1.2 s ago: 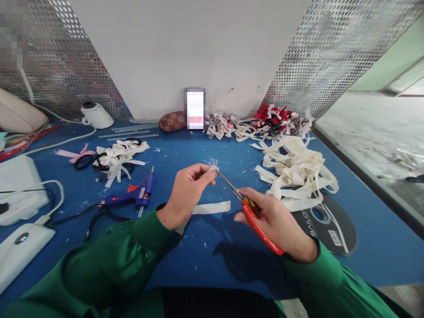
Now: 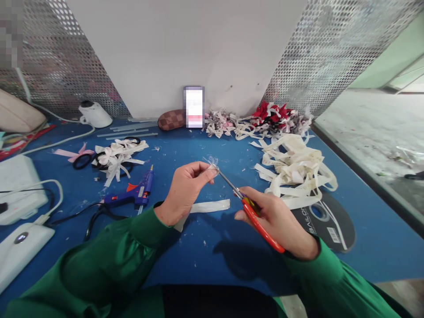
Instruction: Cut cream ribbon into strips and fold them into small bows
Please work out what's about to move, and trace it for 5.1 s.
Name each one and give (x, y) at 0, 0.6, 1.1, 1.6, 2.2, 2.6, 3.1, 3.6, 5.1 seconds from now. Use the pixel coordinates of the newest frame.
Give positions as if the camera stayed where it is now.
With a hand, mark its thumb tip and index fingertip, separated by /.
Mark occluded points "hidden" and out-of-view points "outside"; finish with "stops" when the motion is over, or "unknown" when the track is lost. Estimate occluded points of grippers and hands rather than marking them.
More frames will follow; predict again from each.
red and yellow handled scissors: (245, 202) (243, 201) (245, 202) (243, 202) (245, 204) (245, 202) (245, 203) (245, 203) (246, 187)
left hand: (219, 169)/(214, 180) (216, 170)/(216, 179) (216, 169)/(215, 179) (216, 170)/(215, 180) (217, 170)/(215, 180) (216, 168)/(217, 177) (218, 176)/(219, 184) (217, 174)/(218, 182) (213, 163)/(213, 171)
right hand: (232, 213)/(238, 205) (231, 212)/(238, 204) (232, 214)/(237, 207) (230, 216)/(236, 206) (231, 215)/(237, 207) (233, 215)/(238, 207) (231, 219)/(238, 209) (231, 220)/(237, 206) (243, 193)/(248, 177)

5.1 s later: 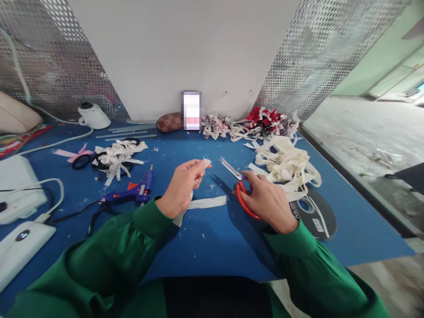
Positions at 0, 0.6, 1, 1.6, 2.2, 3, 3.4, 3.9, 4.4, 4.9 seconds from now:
red and yellow handled scissors: (241, 184) (250, 206) stops
cream ribbon strip: (193, 204) (202, 188) (181, 152) (215, 179) (219, 170) (219, 169) (211, 179) (218, 173) (216, 171) (211, 170)
left hand: (211, 161)/(211, 169) (215, 166)/(212, 167) (144, 119)/(144, 120) (221, 168)/(220, 177) (213, 166)/(211, 158) (220, 170)/(218, 184) (201, 187)/(204, 192) (225, 167)/(221, 179) (218, 163)/(212, 179) (227, 177)/(221, 176)
right hand: (239, 189)/(243, 175) (193, 216)/(196, 202) (224, 169)/(228, 177) (218, 173)/(221, 182) (237, 160)/(235, 159) (239, 152)/(235, 158) (277, 137)/(273, 140) (222, 162)/(221, 160) (226, 169)/(220, 171) (227, 162)/(229, 165)

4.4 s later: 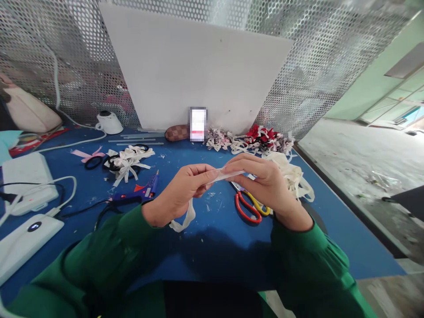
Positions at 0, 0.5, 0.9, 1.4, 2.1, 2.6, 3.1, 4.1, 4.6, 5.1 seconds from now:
cream ribbon strip: (221, 176) (216, 175) (222, 171) (223, 169) (217, 172) (220, 170) (222, 169) (227, 166) (217, 172) (217, 170)
left hand: (223, 169)/(216, 183) (229, 181)/(224, 181) (223, 174)/(225, 177) (219, 173)/(222, 176) (215, 169)/(218, 175) (216, 176)/(225, 175) (219, 172)/(223, 179) (220, 172)/(219, 172) (214, 168)/(212, 176) (216, 170)/(218, 174)
right hand: (229, 175)/(224, 176) (230, 169)/(231, 171) (227, 168)/(231, 173) (226, 168)/(227, 163) (220, 174)/(223, 177) (221, 171)/(224, 171) (227, 164)/(225, 169) (239, 158)/(237, 163) (222, 175)/(223, 179) (219, 172)/(222, 178)

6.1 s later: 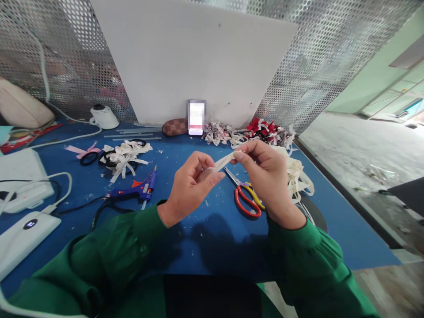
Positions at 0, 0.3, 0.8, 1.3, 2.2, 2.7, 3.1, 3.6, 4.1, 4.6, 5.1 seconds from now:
cream ribbon strip: (224, 161) (223, 161) (223, 163) (216, 170) (222, 163) (224, 161) (222, 162) (216, 167) (219, 164) (223, 164) (227, 160)
left hand: (222, 171)/(212, 171) (217, 165)/(208, 172) (217, 165)/(214, 170) (219, 167)/(216, 170) (218, 166)/(219, 169) (222, 170)/(210, 172) (219, 166)/(212, 165) (218, 165)/(213, 172) (216, 169)/(220, 170) (216, 164)/(217, 168) (219, 167)/(209, 174)
right hand: (237, 153)/(236, 157) (236, 154)/(234, 158) (230, 159)/(231, 163) (219, 166)/(222, 172) (225, 161)/(224, 168) (236, 153)/(235, 159) (233, 155)/(231, 159) (218, 168)/(217, 173) (222, 164)/(221, 167) (227, 160)/(228, 166) (236, 154)/(236, 157)

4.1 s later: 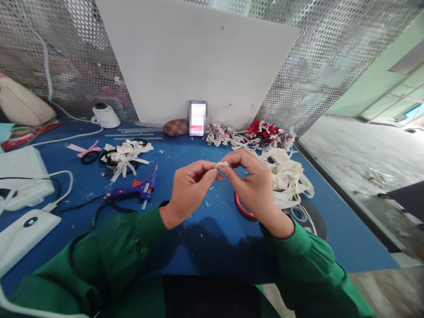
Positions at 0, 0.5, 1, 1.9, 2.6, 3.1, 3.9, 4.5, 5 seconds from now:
cream ribbon strip: (221, 165) (224, 165) (229, 161) (220, 170) (223, 163) (228, 161) (229, 162) (222, 167) (224, 164)
left hand: (218, 170)/(221, 171) (218, 165)/(218, 169) (221, 168)/(211, 175) (219, 166)/(216, 174) (217, 171)/(223, 172) (216, 165)/(213, 163) (218, 167)/(215, 169) (218, 166)/(217, 172) (220, 170)/(222, 172)
right hand: (224, 165)/(223, 168) (229, 161)/(230, 167) (238, 155)/(238, 158) (220, 170)/(220, 174) (222, 165)/(221, 168) (239, 153)/(237, 157) (239, 155)/(237, 159) (222, 167)/(222, 171) (225, 163)/(224, 169)

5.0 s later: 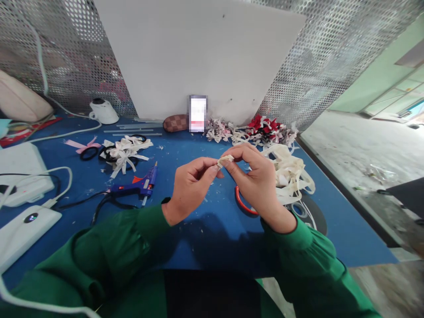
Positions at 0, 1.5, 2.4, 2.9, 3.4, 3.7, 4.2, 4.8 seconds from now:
cream ribbon strip: (225, 160) (225, 161) (225, 161) (232, 157) (234, 155) (235, 155) (224, 160) (225, 160)
left hand: (220, 166)/(222, 168) (228, 172)/(214, 167) (224, 171)/(214, 170) (220, 164)/(210, 170) (221, 163)/(218, 161) (219, 164)/(218, 166) stops
right hand: (226, 159)/(224, 165) (237, 151)/(235, 156) (234, 153)/(232, 158) (238, 152)/(235, 157) (237, 152)/(236, 158) (235, 152)/(234, 157) (224, 159)/(224, 163) (223, 159)/(223, 163)

